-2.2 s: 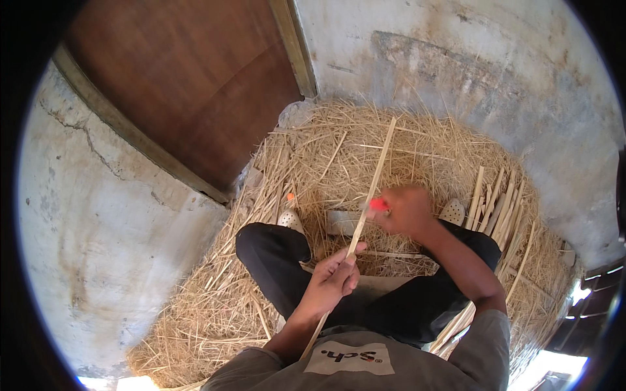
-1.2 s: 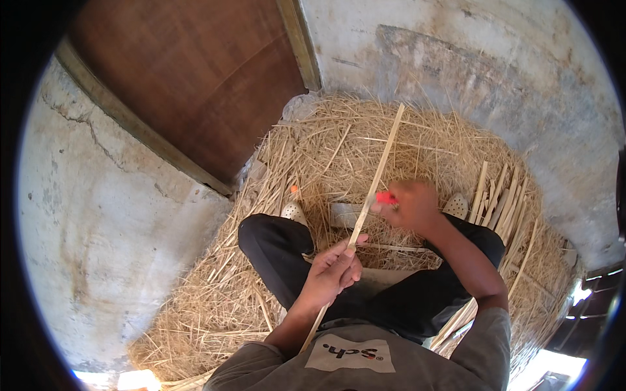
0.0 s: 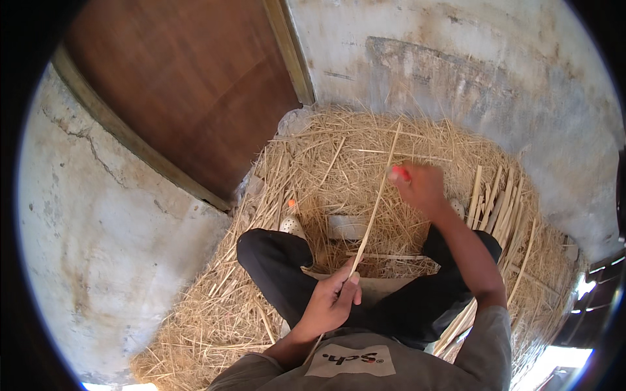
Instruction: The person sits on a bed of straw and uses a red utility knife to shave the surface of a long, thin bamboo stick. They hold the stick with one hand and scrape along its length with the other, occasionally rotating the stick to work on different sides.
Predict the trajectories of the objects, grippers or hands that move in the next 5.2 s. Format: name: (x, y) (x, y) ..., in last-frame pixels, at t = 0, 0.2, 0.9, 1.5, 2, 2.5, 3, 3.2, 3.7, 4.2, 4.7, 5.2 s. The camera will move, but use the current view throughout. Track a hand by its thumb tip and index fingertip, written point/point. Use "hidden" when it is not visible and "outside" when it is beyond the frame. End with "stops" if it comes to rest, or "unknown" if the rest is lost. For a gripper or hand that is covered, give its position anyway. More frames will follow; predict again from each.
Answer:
long thin bamboo stick: (365, 239) (366, 237) (384, 247) (354, 236) (360, 235) (356, 238) (348, 241) (361, 250) (340, 239) (343, 238) (347, 234) (356, 246)
red utility knife: (401, 173) (392, 190) (438, 136) (382, 207) (389, 187) (389, 176) (371, 214) (409, 149) (368, 218) (364, 230) (373, 212) (398, 169)
left hand: (356, 277)/(362, 255) (357, 280)/(361, 254) (355, 298)/(365, 280) (340, 254)/(353, 268) (346, 253)/(353, 269) (341, 256)/(348, 272) (341, 259)/(347, 277) (347, 278)/(350, 296) (332, 259)/(339, 275) (334, 256)/(344, 274) (334, 260)/(345, 279) (340, 275)/(347, 295)
right hand: (387, 178)/(407, 181) (384, 187)/(406, 187) (425, 123)/(436, 147) (364, 227)/(390, 215) (366, 214)/(394, 204) (365, 203)/(393, 196) (364, 208)/(386, 203) (399, 146)/(416, 157) (357, 224)/(383, 214) (352, 227)/(380, 216) (356, 225)/(384, 207) (383, 173)/(406, 175)

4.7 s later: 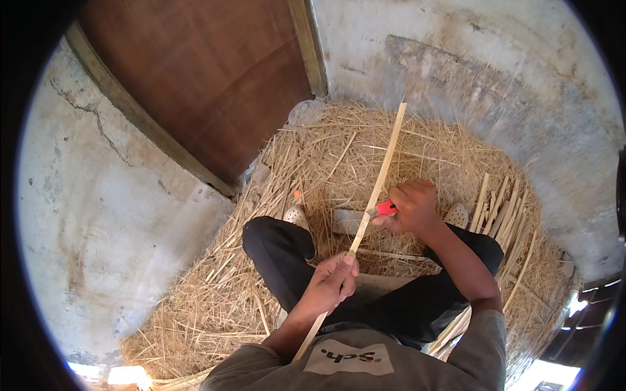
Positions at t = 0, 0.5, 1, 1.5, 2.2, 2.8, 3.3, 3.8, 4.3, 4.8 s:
long thin bamboo stick: (362, 228) (369, 241) (357, 244) (354, 230) (360, 235) (396, 257) (362, 231) (365, 231) (364, 232) (371, 238)
red utility knife: (387, 208) (414, 168) (447, 153) (375, 224) (387, 207) (464, 134) (398, 194) (390, 207) (386, 215) (416, 170)
left hand: (347, 253)/(355, 273) (351, 269)/(356, 289) (343, 278)/(349, 293) (344, 256)/(350, 274) (345, 266)/(350, 284) (357, 298)/(358, 313) (344, 261)/(351, 279) (346, 257)/(353, 278) (345, 259)/(352, 280) (349, 264)/(356, 286)
right hand: (370, 220)/(399, 205) (401, 171)/(422, 175) (431, 146)/(441, 159) (363, 232)/(392, 218) (375, 207)/(399, 201) (452, 126)/(457, 142) (374, 216)/(399, 207) (377, 211)/(405, 205) (373, 217)/(401, 211) (392, 188)/(414, 188)

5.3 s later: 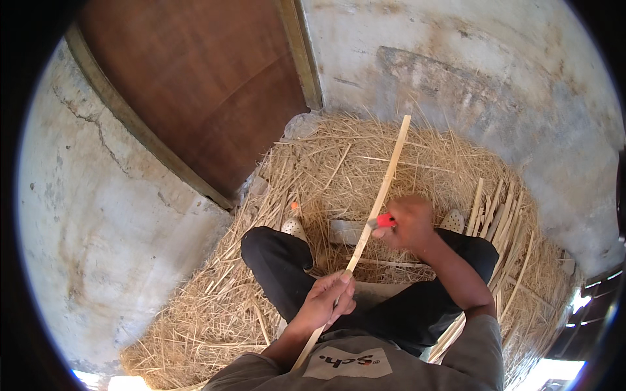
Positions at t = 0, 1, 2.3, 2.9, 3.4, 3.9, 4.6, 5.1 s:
red utility knife: (385, 221) (371, 233) (378, 228) (389, 207) (412, 181) (386, 208) (381, 213) (398, 179)
right hand: (378, 215)/(400, 210) (360, 237)/(385, 224) (361, 241)/(393, 226) (375, 212)/(404, 206) (400, 180)/(414, 181) (367, 220)/(391, 213) (362, 229)/(393, 213) (379, 192)/(406, 189)

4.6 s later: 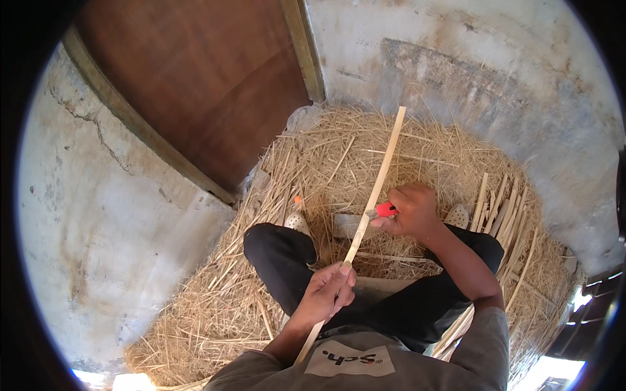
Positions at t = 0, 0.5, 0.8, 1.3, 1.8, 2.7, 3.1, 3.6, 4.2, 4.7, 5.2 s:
long thin bamboo stick: (359, 233) (364, 241) (371, 250) (351, 243) (364, 236) (354, 239) (353, 238) (355, 239) (365, 245) (352, 235) (355, 232)
red utility knife: (386, 210) (404, 175) (425, 153) (393, 213) (393, 190) (371, 230) (371, 229) (389, 193) (407, 169) (372, 224) (382, 190)
left hand: (343, 264)/(351, 284) (343, 274)/(351, 294) (346, 288)/(352, 308) (343, 272)/(354, 264) (353, 274)/(355, 250) (348, 274)/(346, 246) (342, 271)/(346, 246) (343, 274)/(346, 250) (349, 284)/(352, 263) (347, 260)/(349, 240) (352, 263)/(352, 241)
right hand: (368, 227)/(399, 210) (385, 189)/(412, 185) (408, 156)/(428, 162) (380, 218)/(400, 207) (367, 215)/(398, 209) (361, 229)/(386, 220) (356, 241)/(384, 228) (370, 209)/(395, 205) (395, 171)/(415, 174) (362, 227)/(384, 215) (365, 206)/(391, 198)

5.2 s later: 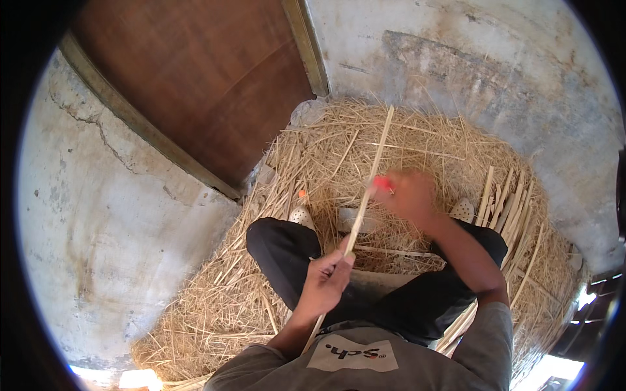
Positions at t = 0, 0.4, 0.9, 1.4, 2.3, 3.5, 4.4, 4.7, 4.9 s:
red utility knife: (383, 184) (373, 206) (383, 186) (381, 191) (390, 185) (378, 205) (386, 196) (385, 194) (394, 172)
left hand: (352, 258)/(353, 236) (345, 262)/(344, 239) (342, 266)/(341, 238) (341, 265)/(342, 240) (347, 272)/(351, 246) (350, 262)/(351, 237) (349, 268)/(351, 243) stops
right hand: (366, 200)/(393, 191) (360, 216)/(389, 207) (363, 211)/(388, 200) (361, 214)/(388, 200) (376, 192)/(400, 186) (359, 223)/(388, 208) (371, 199)/(399, 194) (373, 195)/(398, 191) (377, 187)/(403, 185)

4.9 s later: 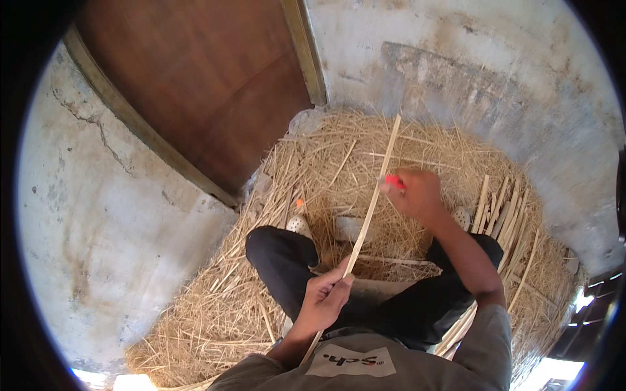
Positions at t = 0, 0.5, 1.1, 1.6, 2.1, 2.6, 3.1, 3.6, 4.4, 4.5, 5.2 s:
long thin bamboo stick: (362, 237) (367, 242) (392, 258) (352, 234) (356, 233) (359, 231) (354, 236) (355, 235) stops
red utility knife: (394, 182) (400, 177) (447, 138) (378, 222) (380, 214) (385, 202) (375, 222) (376, 219) (385, 213) (378, 232) (388, 206)
left hand: (353, 278)/(355, 253) (356, 287)/(358, 261) (355, 305)/(360, 279) (336, 264)/(351, 250) (338, 262)/(358, 251) (340, 265)/(359, 255) (343, 261)/(357, 254) (340, 265)/(355, 258) (341, 265)/(362, 259) (342, 264)/(363, 259) (341, 267)/(359, 262)
right hand: (378, 196)/(402, 194) (384, 188)/(408, 185) (430, 131)/(441, 147) (363, 236)/(390, 221) (363, 229)/(392, 216) (364, 221)/(392, 212) (359, 234)/(389, 221) (363, 224)/(389, 214) (366, 233)/(396, 220) (366, 235)/(395, 221) (371, 211)/(398, 202)

